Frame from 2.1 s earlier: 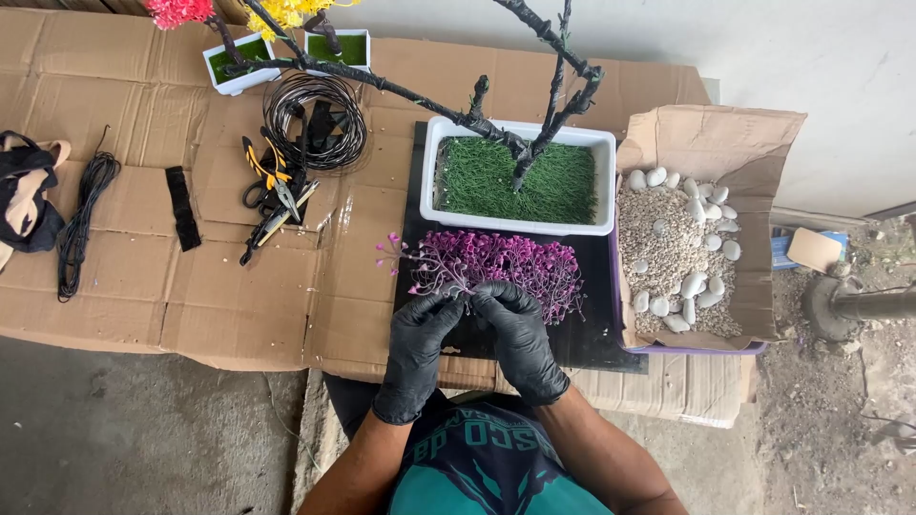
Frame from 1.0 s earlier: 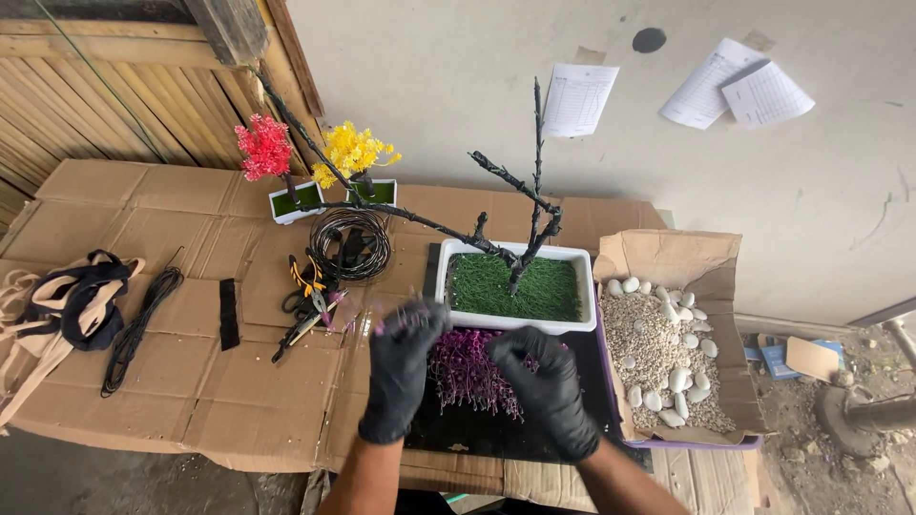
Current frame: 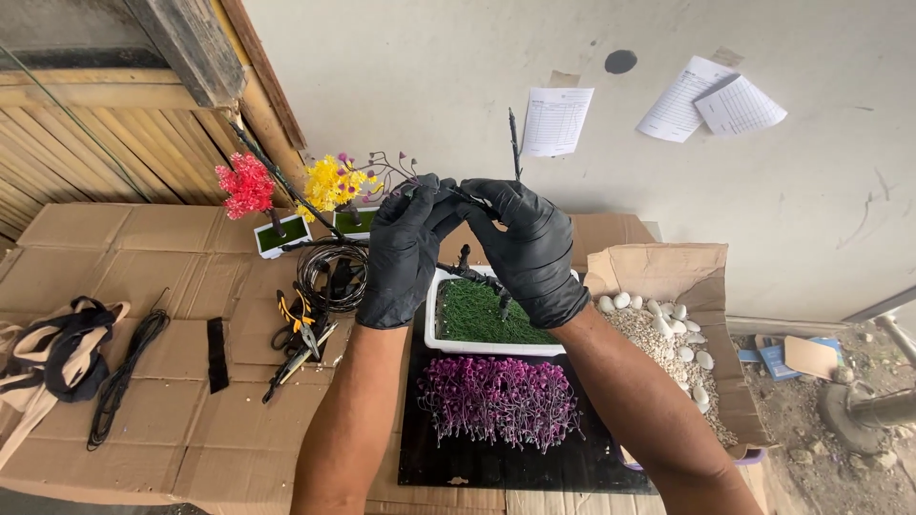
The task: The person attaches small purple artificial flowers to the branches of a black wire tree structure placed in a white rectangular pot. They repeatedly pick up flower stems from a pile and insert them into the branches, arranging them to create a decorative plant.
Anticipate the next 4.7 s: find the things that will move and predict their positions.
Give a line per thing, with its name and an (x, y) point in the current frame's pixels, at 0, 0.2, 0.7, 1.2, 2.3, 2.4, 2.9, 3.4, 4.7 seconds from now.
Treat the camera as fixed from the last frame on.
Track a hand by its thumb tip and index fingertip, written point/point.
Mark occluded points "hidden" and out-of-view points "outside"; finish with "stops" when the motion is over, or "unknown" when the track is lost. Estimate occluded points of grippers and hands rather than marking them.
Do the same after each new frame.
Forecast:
left hand: (427, 196)/(436, 176) (424, 193)/(431, 173) (418, 193)/(422, 176) (420, 191)/(428, 178) (433, 198)/(446, 173) (437, 200)/(446, 174) (408, 350)/(402, 315) (438, 444)/(449, 422) (490, 431)/(490, 412)
right hand: (466, 199)/(469, 175) (467, 200)/(466, 183) (464, 206)/(466, 189) (460, 206)/(466, 190) (460, 208)/(475, 170) (458, 220)/(480, 172) (528, 384)/(546, 345) (485, 449)/(494, 438) (495, 425)/(492, 419)

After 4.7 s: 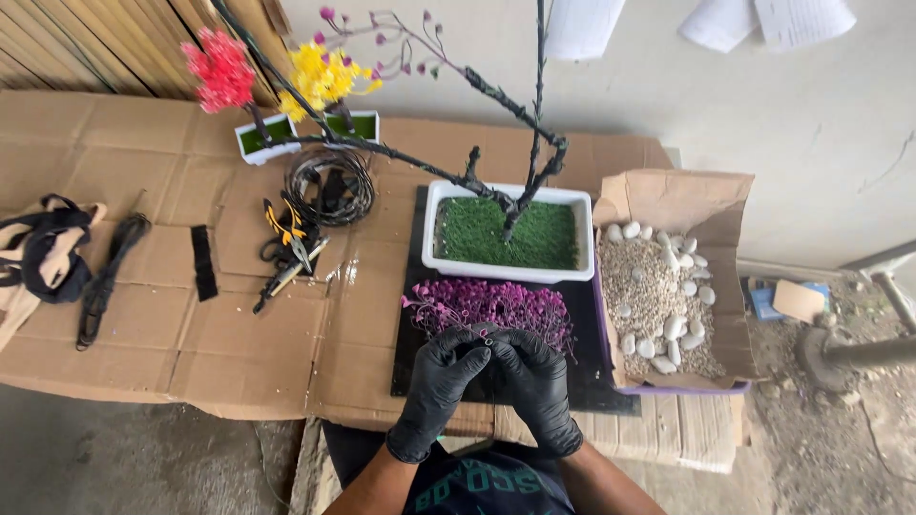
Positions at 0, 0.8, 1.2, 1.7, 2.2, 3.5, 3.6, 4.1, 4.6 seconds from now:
purple flower sprig: (441, 315) (380, 242) (408, 204) (385, 166) (368, 148) (390, 110) (389, 108) (402, 91) (403, 86)
left hand: (491, 350)/(492, 332) (442, 274)/(436, 260) (467, 256)/(463, 238) (454, 191)/(457, 181) (435, 143)/(435, 128) (479, 92)/(460, 89) (476, 89)/(460, 82) (489, 80)/(475, 81) (481, 93)/(466, 91)
right hand: (496, 345)/(492, 339) (457, 281)/(451, 287) (464, 246)/(466, 247) (480, 187)/(479, 183) (518, 100)/(529, 64) (512, 95)/(512, 82) (513, 94)/(516, 79) stops

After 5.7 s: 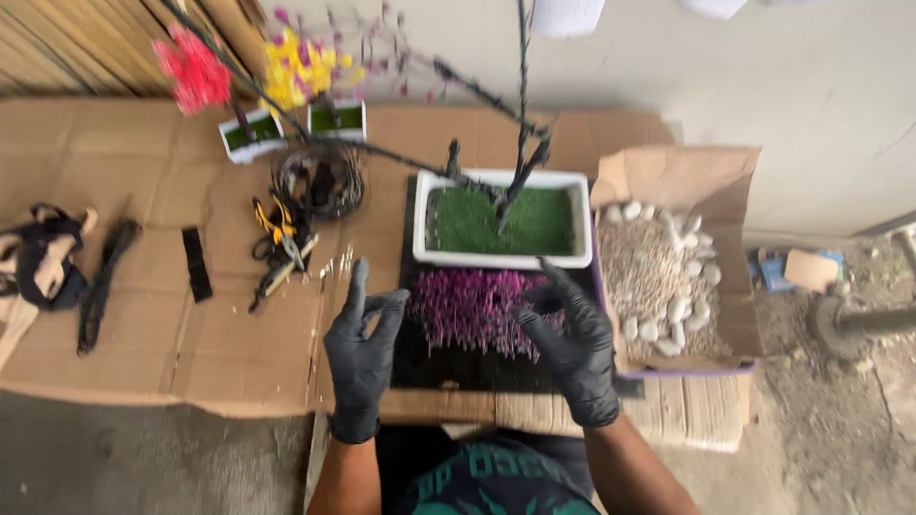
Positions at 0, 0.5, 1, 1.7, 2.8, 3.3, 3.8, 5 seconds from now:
purple flower sprig: hidden hidden hidden hidden (434, 298) (475, 284) (628, 61) outside
left hand: (402, 303)/(362, 266) (438, 362)/(420, 350) (432, 354)/(421, 345) (435, 351)/(433, 340) (457, 317)/(457, 311) (485, 316)/(492, 318) (436, 162)/(428, 133) (456, 100)/(447, 89)
right hand: (513, 310)/(536, 264) (448, 368)/(453, 361) (431, 348)/(432, 341) (510, 331)/(508, 326) (488, 322)/(480, 325) (492, 349)/(486, 346) (563, 176)/(563, 195) (474, 69)/(467, 56)

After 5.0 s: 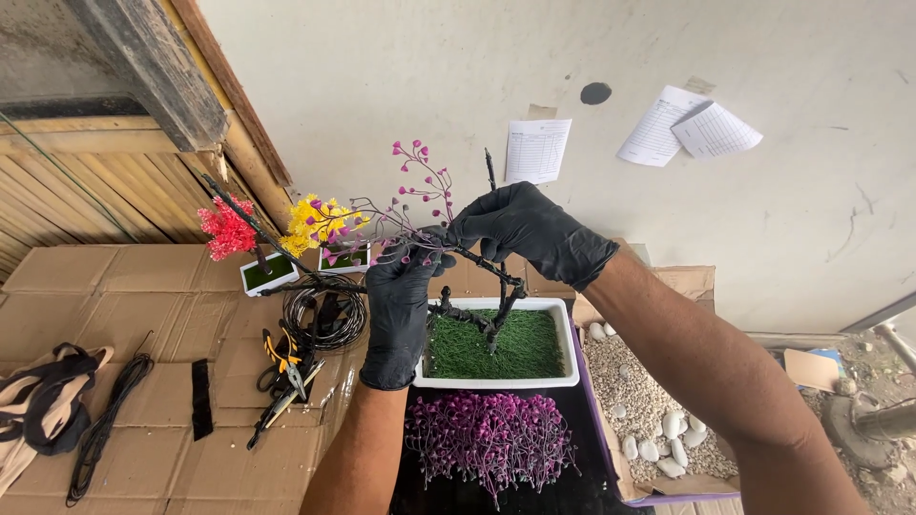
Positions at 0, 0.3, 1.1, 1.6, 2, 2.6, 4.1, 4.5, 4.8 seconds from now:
left hand: (446, 250)/(439, 241) (425, 248)/(444, 243) (428, 250)/(428, 232) (435, 256)/(435, 234) (431, 256)/(436, 236) (437, 250)/(437, 235) (438, 244)/(425, 224) (450, 253)/(441, 222) (446, 257)/(447, 223)
right hand: (458, 232)/(453, 221) (455, 230)/(452, 220) (454, 235)/(449, 223) (457, 240)/(452, 231) (456, 238)/(453, 228) (451, 243)/(456, 231) (451, 246)/(451, 231) (445, 251)/(443, 246) (437, 246)/(438, 234)

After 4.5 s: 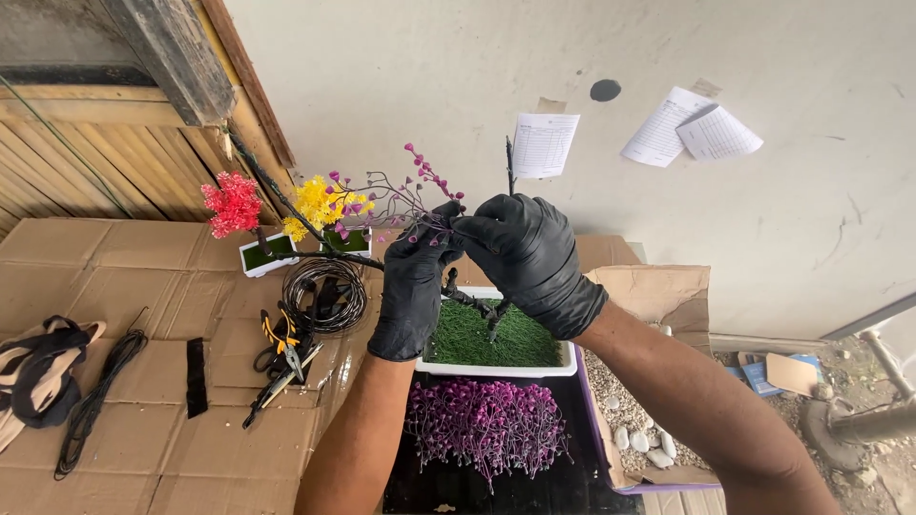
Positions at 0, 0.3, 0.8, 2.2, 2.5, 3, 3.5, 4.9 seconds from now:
left hand: (463, 238)/(455, 208) (461, 241)/(461, 209) (453, 238)/(454, 205) (446, 241)/(454, 213) (435, 242)/(429, 221) (397, 371)/(394, 334) (425, 475)/(405, 456) (470, 455)/(465, 424)
right hand: (463, 233)/(462, 229) (457, 227)/(460, 215) (459, 235)/(463, 232) (472, 232)/(473, 233) (496, 309)/(503, 283) (530, 492)/(508, 467) (482, 510)/(498, 494) (487, 480)/(494, 476)

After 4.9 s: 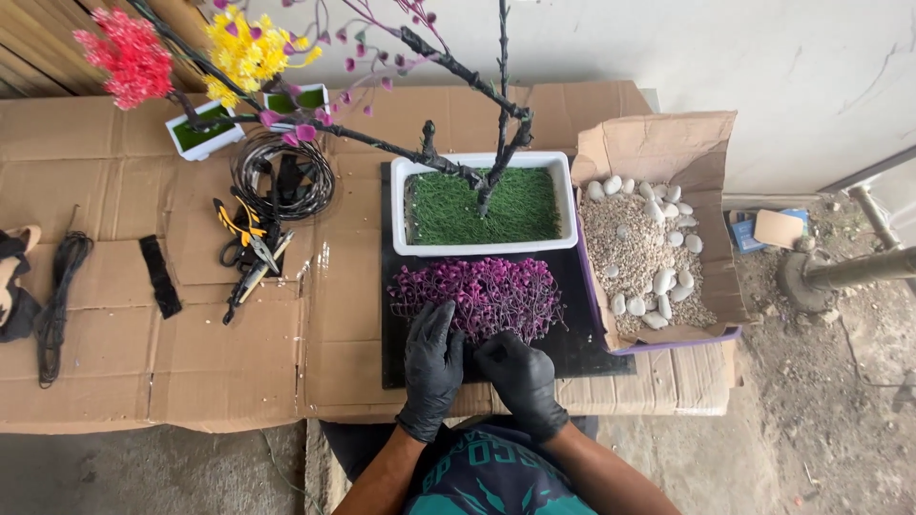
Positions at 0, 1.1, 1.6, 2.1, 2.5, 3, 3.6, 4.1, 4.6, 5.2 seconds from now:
purple flower sprig: hidden (505, 296) (506, 313) (500, 314) (522, 301) (512, 300) (588, 249) outside outside outside
left hand: (462, 332)/(455, 303) (505, 359)/(491, 333) (497, 351)/(500, 337) (496, 349)/(498, 341) (494, 351)/(490, 338) (488, 346)/(486, 336) (476, 353)/(464, 326) (462, 389)/(463, 347) (470, 204)/(460, 147) (451, 97)/(439, 55)
right hand: (481, 353)/(488, 349) (511, 341)/(507, 328) (505, 338)/(510, 340) (499, 341)/(502, 343) (495, 340)/(506, 334) (498, 337)/(498, 333) (533, 286)/(539, 288) (498, 24)/(499, 34) (488, 36)/(493, 34) (484, 23)/(485, 35)

